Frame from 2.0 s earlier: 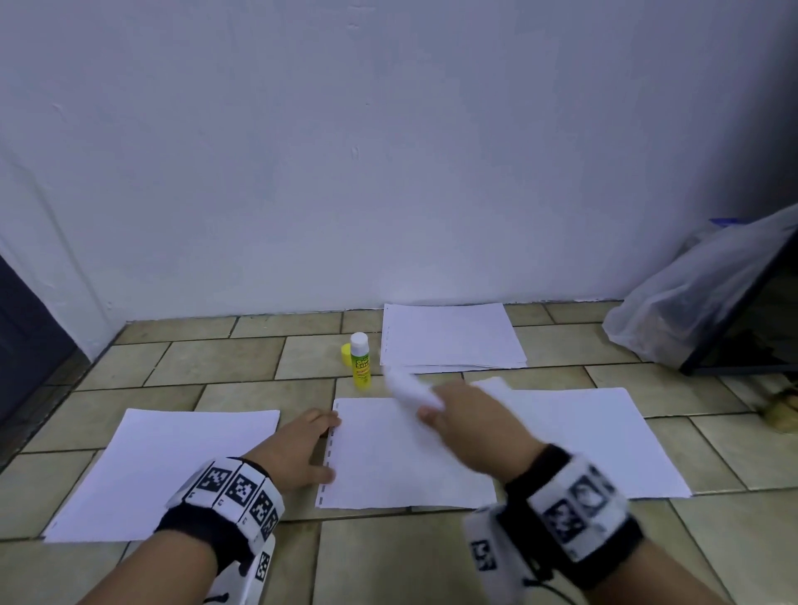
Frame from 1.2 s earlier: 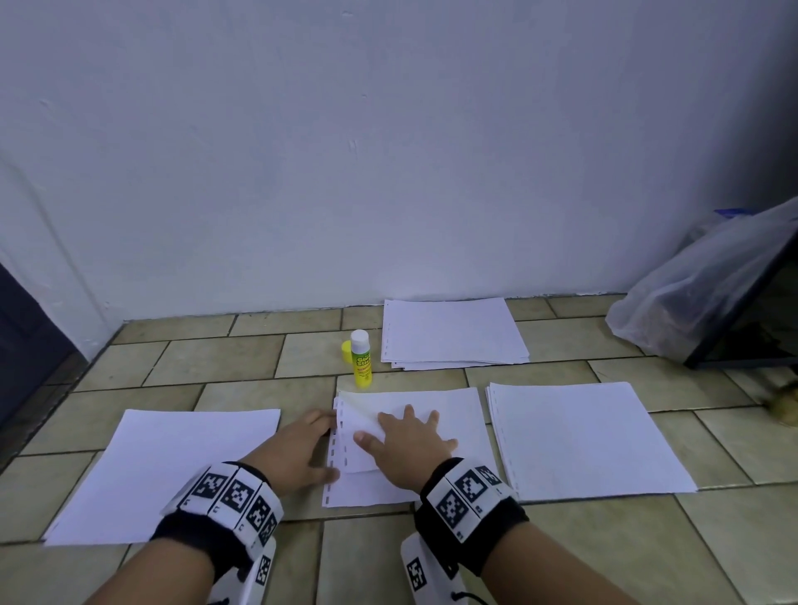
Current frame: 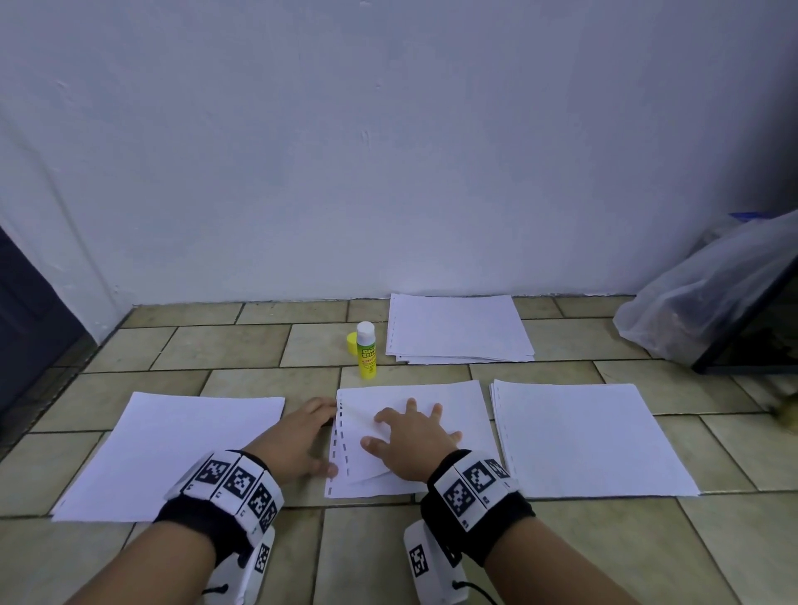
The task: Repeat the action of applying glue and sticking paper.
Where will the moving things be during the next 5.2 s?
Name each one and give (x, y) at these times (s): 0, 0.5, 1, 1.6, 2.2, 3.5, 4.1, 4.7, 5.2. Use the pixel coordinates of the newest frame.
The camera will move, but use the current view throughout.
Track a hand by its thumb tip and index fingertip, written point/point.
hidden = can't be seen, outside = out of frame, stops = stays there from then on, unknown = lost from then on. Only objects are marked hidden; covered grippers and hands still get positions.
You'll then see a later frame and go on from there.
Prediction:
white perforated paper sheet: (414, 428) (410, 435) (410, 436) (410, 438) (408, 440) (407, 472) (403, 477) (416, 475) (406, 444)
left hand: (342, 468)/(350, 404) (327, 460)/(334, 409) (345, 463)/(344, 410) (346, 468)/(348, 406) (341, 466)/(347, 392) (368, 471)/(353, 395) (367, 476)/(353, 400) (356, 449)/(363, 426) (351, 461)/(339, 396)
right hand: (363, 438)/(378, 416) (356, 440)/(377, 418) (375, 468)/(378, 419) (377, 470)/(384, 417) (452, 403)/(451, 399) (355, 465)/(363, 394) (412, 440)/(436, 388) (376, 452)/(394, 422) (351, 468)/(339, 401)

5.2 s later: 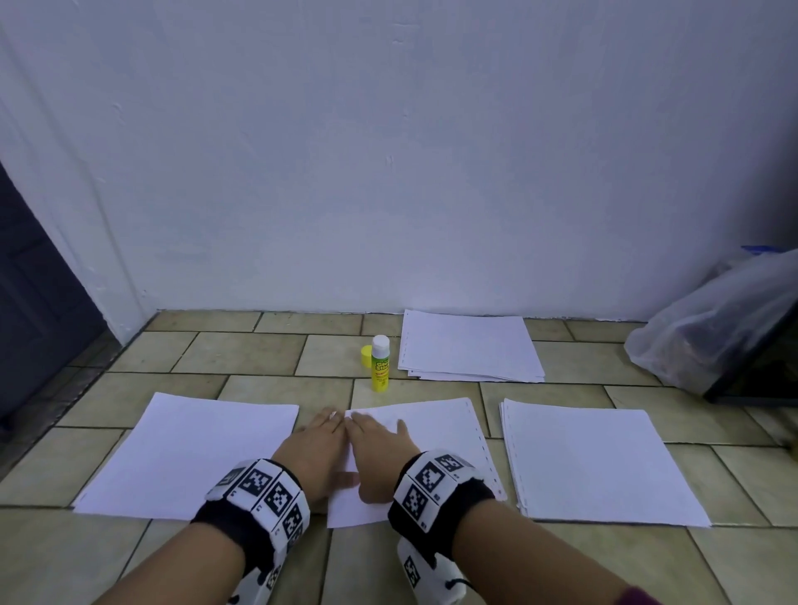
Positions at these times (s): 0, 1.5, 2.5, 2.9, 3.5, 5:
white perforated paper sheet: (415, 458) (424, 490) (409, 461) (411, 458) (418, 453) (462, 343)
left hand: (361, 471)/(351, 407) (387, 492)/(382, 418) (364, 483)/(350, 419) (350, 470)/(349, 409) (350, 467)/(352, 410) (346, 476)/(354, 416)
right hand: (361, 479)/(351, 412) (402, 472)/(412, 413) (433, 488)/(456, 410) (435, 485)/(465, 411) (467, 469)/(455, 438) (492, 365)/(490, 347)

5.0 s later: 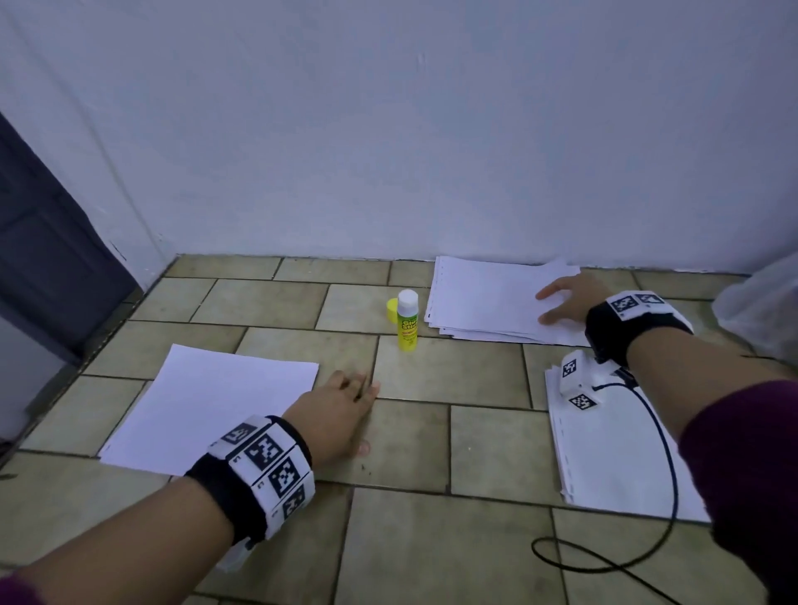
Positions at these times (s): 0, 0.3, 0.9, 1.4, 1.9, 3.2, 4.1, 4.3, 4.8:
yellow glue stick: (408, 321) (408, 321) (408, 321) (408, 321) (408, 321) (409, 319) (490, 330) (473, 337) (515, 391)
white perforated paper sheet: (504, 297) (506, 297) (517, 310) stops
white paper sheet with dashed edge: (209, 407) (209, 407) (209, 407) (256, 412) (254, 409) (398, 430) (424, 433) stops
left hand: (368, 441)/(378, 377) (368, 441)/(379, 377) (367, 437)/(381, 376) (293, 450)/(265, 378) (263, 409)/(265, 390) (394, 470)/(433, 423) (466, 457)/(448, 400) (448, 446)/(451, 395) (444, 445)/(451, 393)
right hand: (539, 323)/(538, 302) (534, 301)/(538, 298) (549, 434)/(558, 387) (581, 435)/(563, 413) (574, 432)/(556, 397) (402, 336)/(413, 306) (489, 331)/(498, 314) (471, 341)/(476, 325) (510, 397)/(516, 377)

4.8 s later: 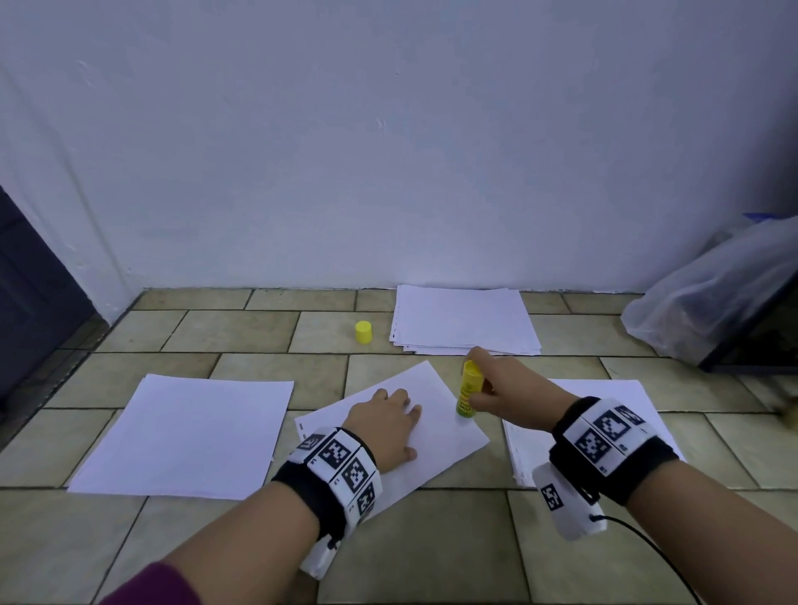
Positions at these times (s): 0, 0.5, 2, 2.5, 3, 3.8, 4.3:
yellow glue stick: (470, 389) (493, 354) (457, 399) (494, 386) (465, 351) (459, 393) (481, 367)
white paper sheet with dashed edge: (394, 439) (409, 456) (405, 435) (396, 448) (394, 447) (397, 445) (395, 458)
left hand: (413, 446)/(417, 401) (412, 456)/(412, 406) (386, 463)/(401, 389) (399, 470)/(382, 406) (402, 451)/(401, 406) (383, 470)/(404, 406) (397, 475)/(390, 417)
right hand: (467, 396)/(470, 379) (505, 342)/(498, 334) (459, 398)/(446, 383) (502, 361)/(493, 344) (466, 335)/(470, 318) (455, 386)/(444, 369) (480, 345)/(483, 339)

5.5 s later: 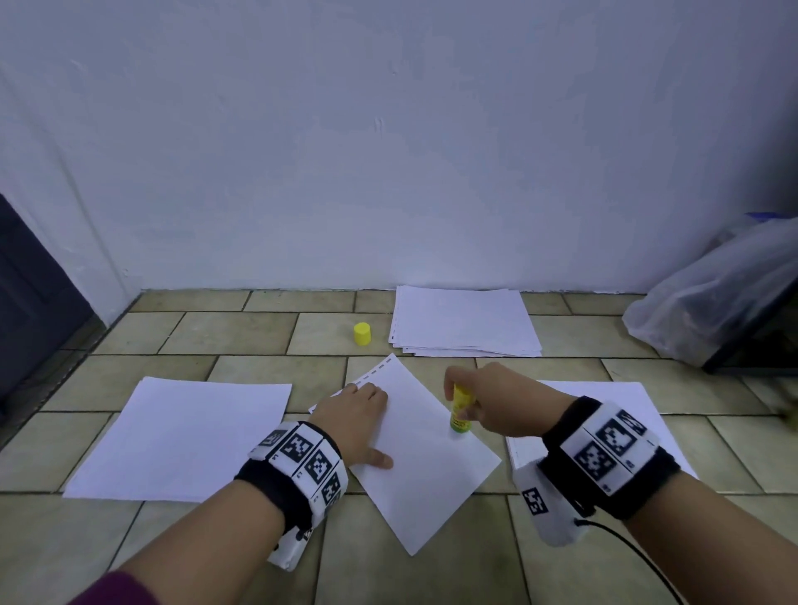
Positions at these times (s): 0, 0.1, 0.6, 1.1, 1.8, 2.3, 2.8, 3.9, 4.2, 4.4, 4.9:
yellow glue stick: (461, 408) (474, 420) (482, 336) (391, 342) (382, 339) stops
white paper sheet with dashed edge: (407, 444) (407, 445) (403, 430) (383, 485) stops
white perforated paper sheet: (605, 393) (605, 393) (605, 393) (605, 393) (605, 393) (595, 428) (578, 416) (426, 426) (430, 425) (430, 424) (426, 430)
left hand: (396, 460)/(383, 400) (392, 452)/(382, 401) (368, 441)/(369, 399) (341, 444)/(350, 386) (344, 445)/(345, 389) (361, 455)/(355, 388) (371, 473)/(362, 390) (370, 479)/(362, 397) (367, 469)/(361, 392) (352, 471)/(362, 390) (354, 467)/(353, 396)
right hand: (457, 406)/(448, 396) (468, 416)/(457, 406) (495, 323)/(485, 333) (382, 360)/(395, 334) (404, 353)/(418, 339) (528, 473)/(541, 386) (540, 384)/(553, 398) (370, 431)/(386, 411) (371, 430)/(401, 396) (365, 441)/(386, 407) (365, 459)/(383, 411)

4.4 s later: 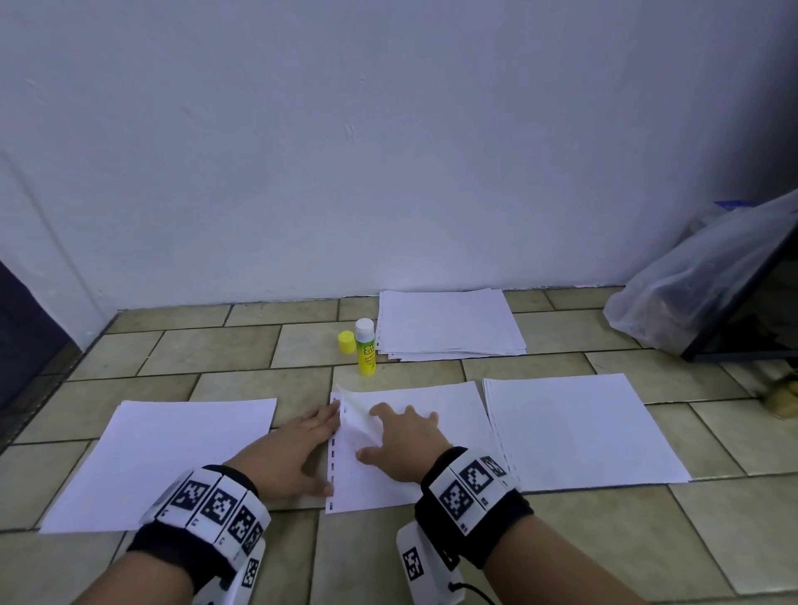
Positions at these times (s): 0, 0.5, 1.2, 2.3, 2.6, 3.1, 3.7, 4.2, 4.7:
white perforated paper sheet: (415, 432) (411, 438) (409, 442) (410, 445) (410, 446) (411, 445) (413, 442) (409, 446) (395, 485)
left hand: (342, 483)/(349, 399) (343, 479)/(339, 406) (344, 483)/(343, 408) (344, 483)/(337, 407) (341, 489)/(341, 420) (349, 491)/(343, 433) (346, 483)/(338, 392) (340, 485)/(338, 395) (395, 467)/(403, 417)
right hand: (353, 452)/(374, 415) (354, 470)/(371, 419) (348, 478)/(369, 416) (346, 486)/(372, 416) (353, 460)/(372, 418) (370, 480)/(373, 419) (372, 464)/(371, 409) (434, 434)/(447, 389) (429, 438)/(422, 410)

